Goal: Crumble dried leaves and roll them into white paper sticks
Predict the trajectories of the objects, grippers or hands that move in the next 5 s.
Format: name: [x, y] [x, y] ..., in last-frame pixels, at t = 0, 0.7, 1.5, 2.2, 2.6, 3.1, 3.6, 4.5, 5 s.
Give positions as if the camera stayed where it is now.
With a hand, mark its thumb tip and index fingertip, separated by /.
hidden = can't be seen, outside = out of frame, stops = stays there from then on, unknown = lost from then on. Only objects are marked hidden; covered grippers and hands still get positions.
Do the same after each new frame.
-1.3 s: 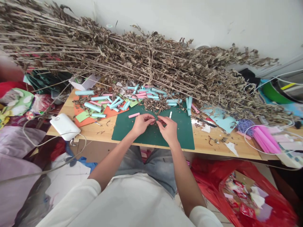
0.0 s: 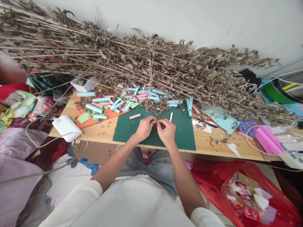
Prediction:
left hand: [155, 121]/[156, 123] [155, 120]/[155, 120] [154, 120]/[155, 121] [155, 120]/[156, 122] [156, 121]/[157, 122] [149, 112]/[156, 113] [158, 122]/[158, 119] [158, 123]/[158, 124] [155, 120]/[157, 120]

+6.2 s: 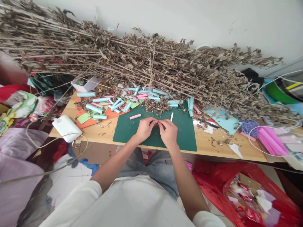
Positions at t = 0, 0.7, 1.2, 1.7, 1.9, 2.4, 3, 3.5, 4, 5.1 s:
dried leaf pieces: [158, 123] [157, 124] [157, 125] [157, 125] [166, 110] [156, 118] [156, 119] [154, 119] [156, 122] [156, 124]
left hand: [156, 121]/[158, 124] [153, 123]/[154, 122] [151, 121]/[151, 122] [151, 119]/[153, 118] [153, 116]/[155, 115] [158, 116]/[155, 115] [158, 120]/[156, 117] [156, 119]/[153, 118] [158, 123]/[156, 122] [157, 124]/[155, 123]
right hand: [160, 123]/[157, 123] [162, 125]/[158, 124] [163, 119]/[162, 119] [166, 111]/[164, 113] [166, 111]/[164, 113] [157, 119]/[154, 120] [157, 121]/[154, 123] [157, 121]/[156, 116] [159, 122]/[156, 123] [158, 124]/[155, 124]

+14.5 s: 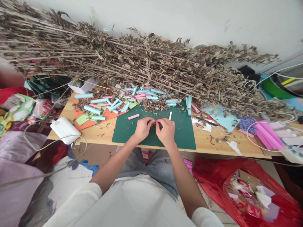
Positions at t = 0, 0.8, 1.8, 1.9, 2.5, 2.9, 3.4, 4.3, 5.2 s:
dried leaf pieces: [155, 122] [155, 124] [150, 94] [149, 93] [145, 94] [150, 106] [153, 119] [154, 122] [154, 123]
left hand: [153, 120]/[155, 123] [157, 108]/[157, 106] [151, 95]/[152, 95] [149, 95]/[151, 96] [146, 96]/[146, 93] [150, 105]/[149, 103] [152, 118]/[151, 116] [155, 121]/[154, 119] [155, 124]/[154, 122]
right hand: [158, 122]/[156, 123] [162, 123]/[158, 122] [164, 124]/[159, 123] [164, 123]/[159, 122] [155, 102]/[153, 100] [158, 109]/[156, 104] [154, 122]/[154, 120] [156, 123]/[153, 120] [156, 123]/[154, 124]

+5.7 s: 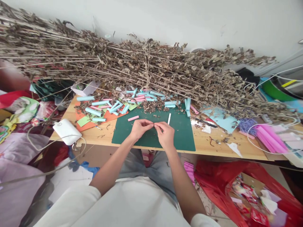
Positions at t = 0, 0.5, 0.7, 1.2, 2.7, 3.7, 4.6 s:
dried leaf pieces: [154, 124] [155, 123] [155, 122] [156, 122] [155, 121] [155, 124] [156, 116]
left hand: [154, 125]/[153, 124] [153, 123]/[152, 121] [154, 123]/[153, 121] [156, 124]/[155, 122] [155, 121]/[155, 121] [151, 124]/[154, 124] [154, 115]/[156, 117]
right hand: [156, 125]/[153, 125] [159, 124]/[155, 123] [157, 124]/[154, 122] [158, 124]/[155, 124] [158, 123]/[155, 120] [158, 124]/[156, 125] [160, 117]/[158, 118]

